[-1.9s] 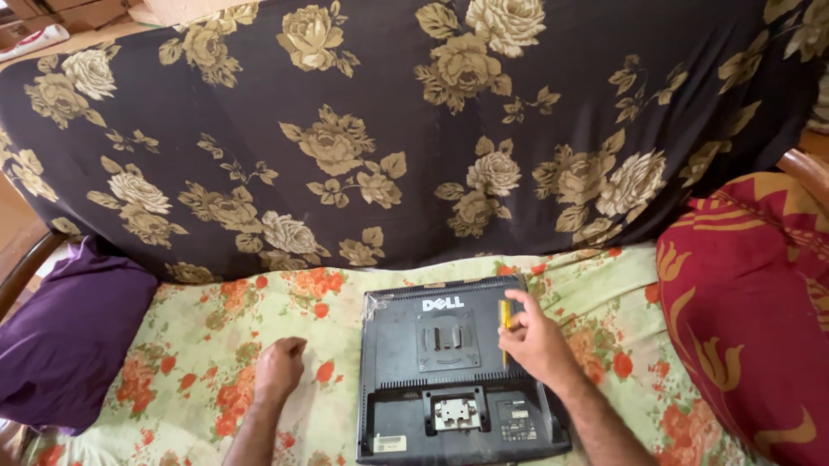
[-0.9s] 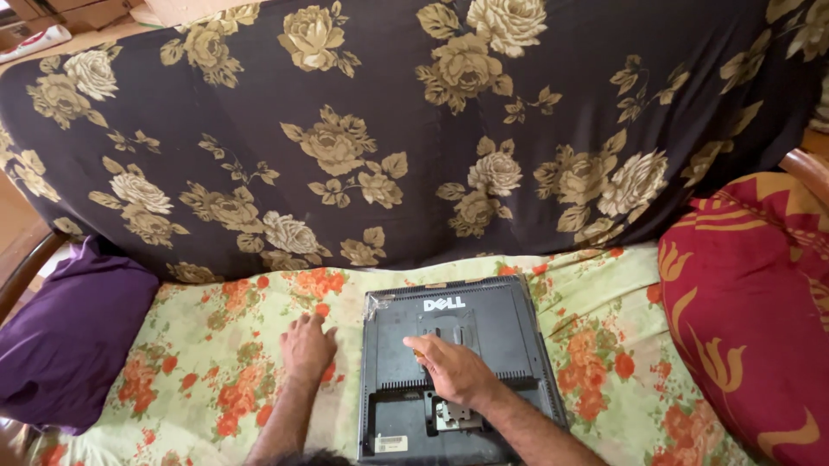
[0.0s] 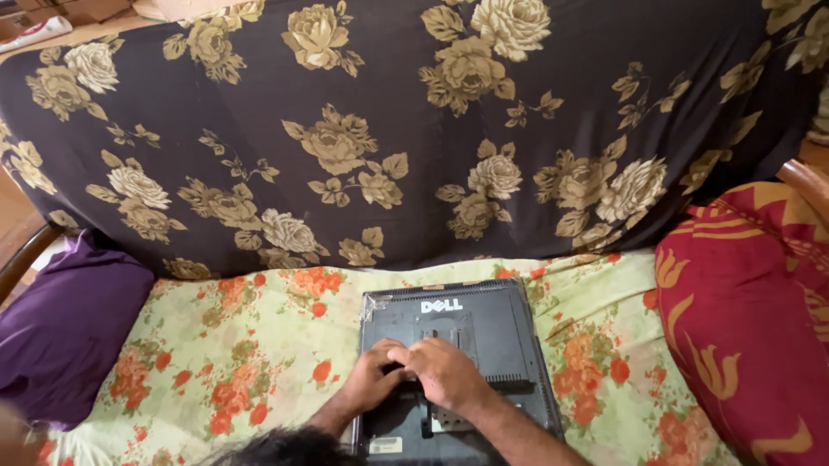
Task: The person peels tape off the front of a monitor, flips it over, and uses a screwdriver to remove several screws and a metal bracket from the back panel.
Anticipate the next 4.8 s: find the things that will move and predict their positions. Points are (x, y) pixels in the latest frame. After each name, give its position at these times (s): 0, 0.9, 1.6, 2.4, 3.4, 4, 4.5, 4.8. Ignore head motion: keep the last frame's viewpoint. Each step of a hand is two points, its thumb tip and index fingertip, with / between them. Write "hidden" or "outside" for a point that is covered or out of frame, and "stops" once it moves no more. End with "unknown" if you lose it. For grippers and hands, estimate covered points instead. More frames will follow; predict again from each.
right hand: (413, 369)/(392, 354) (406, 356)/(413, 356) (410, 360)/(413, 354) (398, 361)/(409, 357) (400, 357)/(413, 354) (408, 361)/(411, 357) (412, 357)/(410, 350) (414, 359)/(412, 348)

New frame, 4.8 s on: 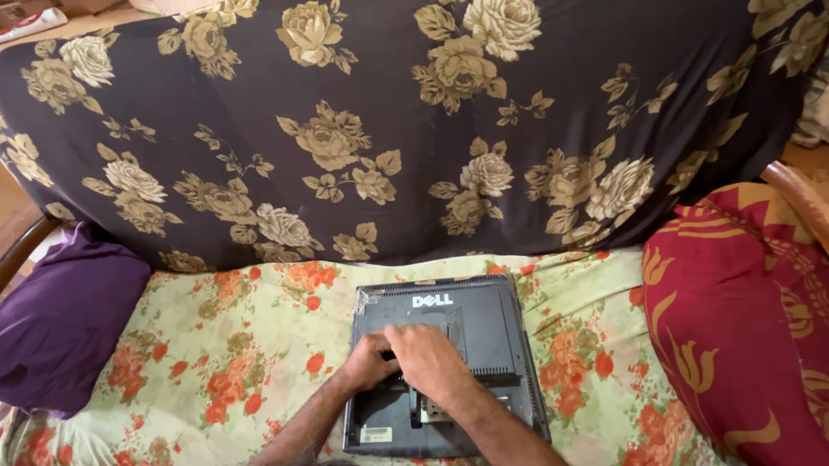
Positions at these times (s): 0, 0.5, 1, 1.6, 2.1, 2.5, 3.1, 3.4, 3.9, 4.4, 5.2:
left hand: (407, 360)/(410, 351) (406, 358)/(407, 350) (406, 360)/(407, 350) (408, 361)/(409, 350) (404, 359)/(403, 351) (403, 360)/(404, 352) (353, 329)/(350, 320) (292, 336)/(286, 333) (347, 315)/(341, 320) (348, 319)/(354, 335) (356, 323)/(358, 339)
right hand: (403, 352)/(401, 341) (401, 350)/(396, 338) (401, 353)/(395, 341) (403, 353)/(399, 340) (398, 351)/(399, 340) (394, 354)/(395, 342) (422, 329)/(423, 305) (511, 316)/(512, 308) (528, 308)/(527, 308) (522, 314)/(537, 294) (457, 294)/(468, 271)

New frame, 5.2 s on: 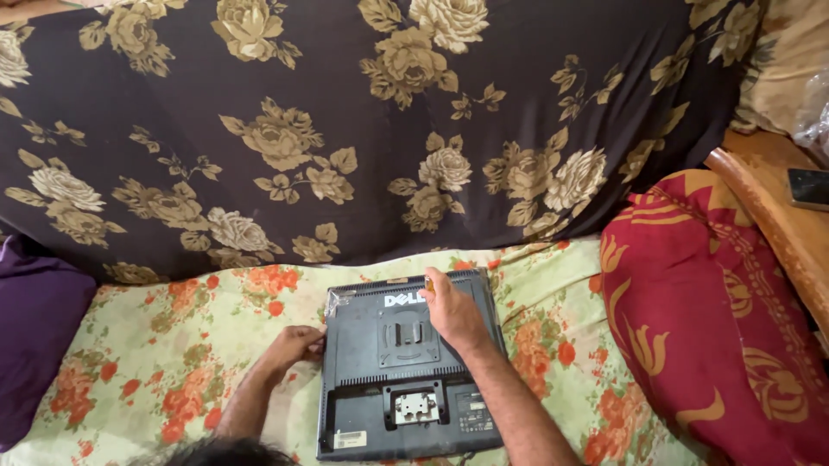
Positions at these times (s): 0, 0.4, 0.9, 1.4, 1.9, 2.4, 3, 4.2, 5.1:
right hand: (421, 293)/(430, 269) (419, 293)/(432, 269) (418, 293)/(433, 272) (423, 295)/(421, 277) (417, 292)/(415, 278) (421, 292)/(421, 287) (412, 295)/(422, 284) stops

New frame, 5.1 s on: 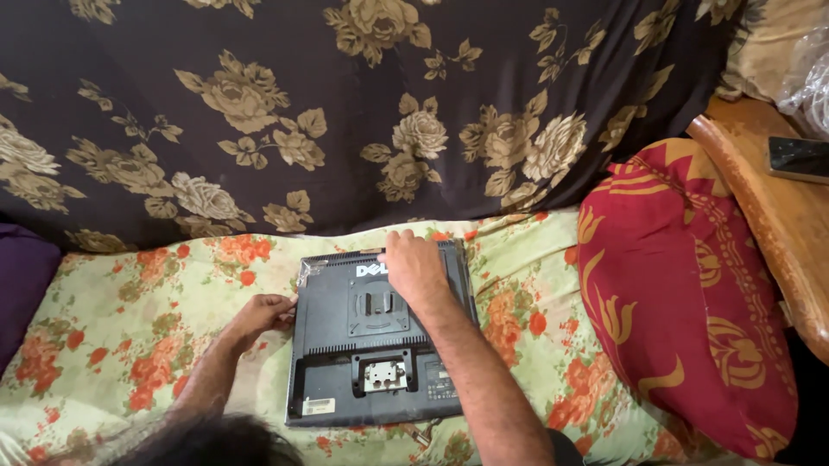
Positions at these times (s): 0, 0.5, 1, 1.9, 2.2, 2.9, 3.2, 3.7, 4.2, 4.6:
yellow-handled screwdriver: hidden hidden hidden (446, 280) (446, 273) (328, 306) (327, 306) (347, 276) hidden hidden
left hand: (294, 300)/(297, 313) (293, 299)/(297, 312) (293, 300)/(297, 312) (291, 295)/(293, 300) (278, 284)/(274, 273) (308, 320)/(304, 317) (310, 318)/(304, 315) (237, 314)/(234, 307) (327, 314)/(317, 281) (329, 316)/(319, 281)
right hand: (387, 259)/(398, 248) (397, 259)/(395, 240) (388, 266)/(394, 241) (400, 267)/(403, 266) (393, 264)/(393, 261) (309, 315)/(312, 318) (305, 314)/(309, 315) (339, 276)/(343, 261) (335, 277)/(329, 257) (338, 273)/(330, 255)

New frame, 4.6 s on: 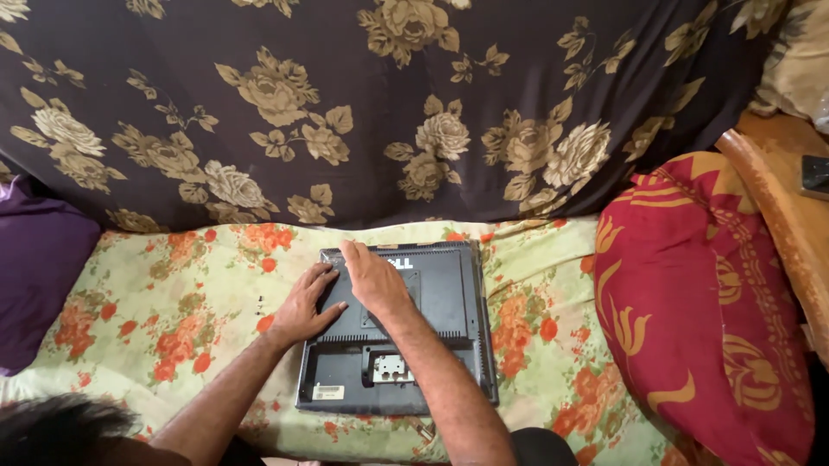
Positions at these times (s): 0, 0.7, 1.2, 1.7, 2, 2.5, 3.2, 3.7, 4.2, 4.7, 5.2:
left hand: (342, 306)/(335, 271) (342, 307)/(334, 271) (342, 306)/(335, 272) (342, 306)/(335, 270) (342, 306)/(335, 271) (342, 296)/(337, 267) (355, 274)/(357, 271) (355, 276)/(356, 276) (356, 275)/(358, 274) (357, 275)/(357, 259) (357, 278)/(358, 262)
right hand: (353, 265)/(347, 247) (367, 269)/(351, 242) (341, 255)/(351, 242) (345, 258)/(346, 261) (343, 256)/(344, 257) (332, 270)/(334, 269) (342, 260)/(349, 259) (343, 260)/(348, 259) (339, 258)/(341, 248) (342, 260)/(350, 253) (345, 264)/(345, 244)

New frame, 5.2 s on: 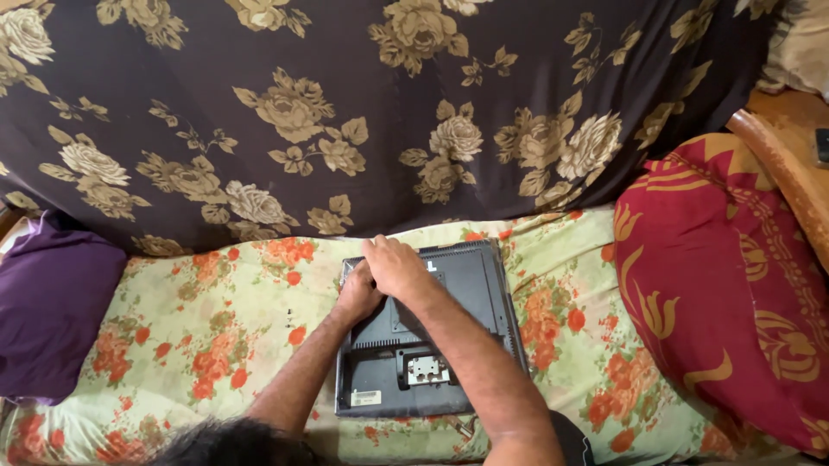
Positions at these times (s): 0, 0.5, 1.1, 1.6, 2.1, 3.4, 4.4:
yellow-handled screwdriver: hidden hidden hidden hidden (376, 267) (442, 249) (443, 335)
square metal mounting bracket: (402, 320) (402, 320) (402, 320) (402, 320) (402, 320) (405, 235) (461, 284)
left hand: (386, 282)/(387, 266) (389, 283)/(387, 264) (389, 284)/(387, 269) (387, 282)/(384, 264) (365, 268)/(361, 260) (366, 327)/(365, 333) (411, 350)/(407, 341)
right hand: (377, 269)/(374, 249) (380, 260)/(383, 250) (379, 269)/(381, 253) (377, 270)/(371, 256) (371, 256)/(381, 229) (427, 249)/(430, 260) (455, 286)/(447, 288)

